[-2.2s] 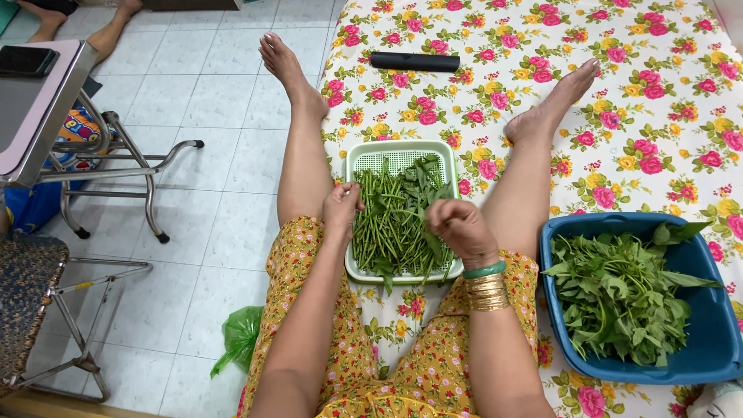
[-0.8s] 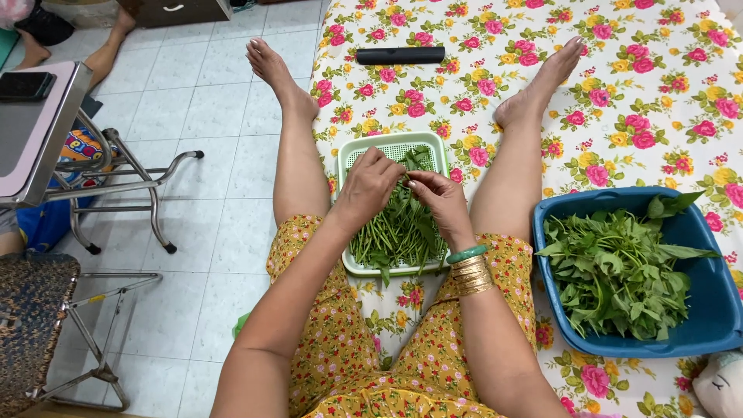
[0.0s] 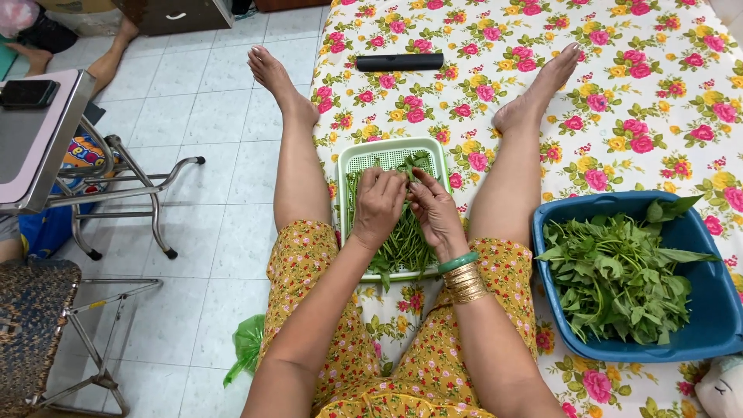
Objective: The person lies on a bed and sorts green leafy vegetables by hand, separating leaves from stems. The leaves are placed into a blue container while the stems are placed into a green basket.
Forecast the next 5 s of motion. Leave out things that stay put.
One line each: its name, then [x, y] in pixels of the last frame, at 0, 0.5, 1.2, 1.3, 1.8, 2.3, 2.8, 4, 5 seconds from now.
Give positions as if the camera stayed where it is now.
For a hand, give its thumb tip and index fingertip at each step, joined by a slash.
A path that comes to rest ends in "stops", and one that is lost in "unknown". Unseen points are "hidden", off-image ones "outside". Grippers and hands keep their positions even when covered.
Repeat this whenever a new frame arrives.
thin green leafy vegetable stem: [409, 175] [411, 182] [429, 184] [430, 183] [429, 181] [391, 191] [387, 194] [389, 196] [428, 174]
left hand: [405, 182]/[405, 180] [400, 198]/[401, 195] [359, 199]/[362, 196] [348, 195]/[351, 191] [343, 190]/[346, 179] [386, 197]/[389, 190] [380, 197]/[380, 190] [387, 198]/[388, 191] [374, 195]/[375, 189]
right hand: [413, 185]/[416, 170] [422, 181]/[425, 167] [448, 172]/[452, 161] [448, 172]/[453, 161] [446, 173]/[449, 161] [399, 197]/[393, 176] [395, 195]/[392, 178] [395, 197]/[386, 188] [453, 167]/[450, 162]

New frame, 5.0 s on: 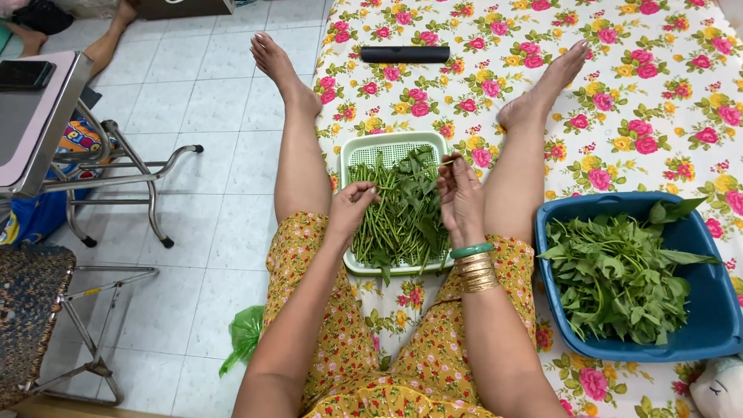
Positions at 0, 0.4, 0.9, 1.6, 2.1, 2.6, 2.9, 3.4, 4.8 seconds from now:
thin green leafy vegetable stem: [432, 170] [447, 164] [391, 198] [388, 204] [386, 204] [391, 197] [395, 195] [407, 186] [430, 197]
left hand: [377, 190]/[377, 184] [351, 191]/[351, 185] [385, 200]/[390, 190] [387, 206]/[389, 202] [380, 198]/[380, 196] [386, 197]/[387, 199] [389, 201]/[389, 204] [383, 200]/[383, 201] [370, 203]/[376, 188]
right hand: [457, 163]/[455, 158] [483, 157]/[479, 150] [395, 196]/[398, 160] [391, 203]/[392, 176] [392, 208]/[392, 198] [393, 198]/[394, 196] [400, 192]/[401, 190] [428, 176]/[428, 178] [447, 194]/[442, 190]

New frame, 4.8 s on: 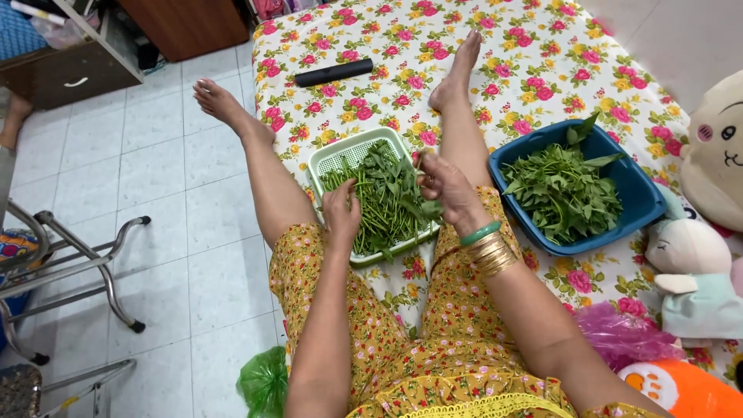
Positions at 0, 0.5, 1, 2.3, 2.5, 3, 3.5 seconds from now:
thin green leafy vegetable stem: [406, 170] [385, 185] [374, 183] [397, 154] [404, 148] [417, 145] [436, 138]
left hand: [354, 196]/[355, 180] [378, 189]/[380, 183] [373, 184]/[372, 185] [371, 185]/[370, 181] [365, 185]/[363, 182] [356, 188]/[354, 184] [352, 191]/[350, 187]
right hand: [422, 157]/[417, 156] [391, 191]/[388, 186] [379, 188]/[376, 180] [406, 136]/[412, 130] [418, 128]/[423, 122] [435, 125]/[442, 116] [459, 115]/[464, 102]

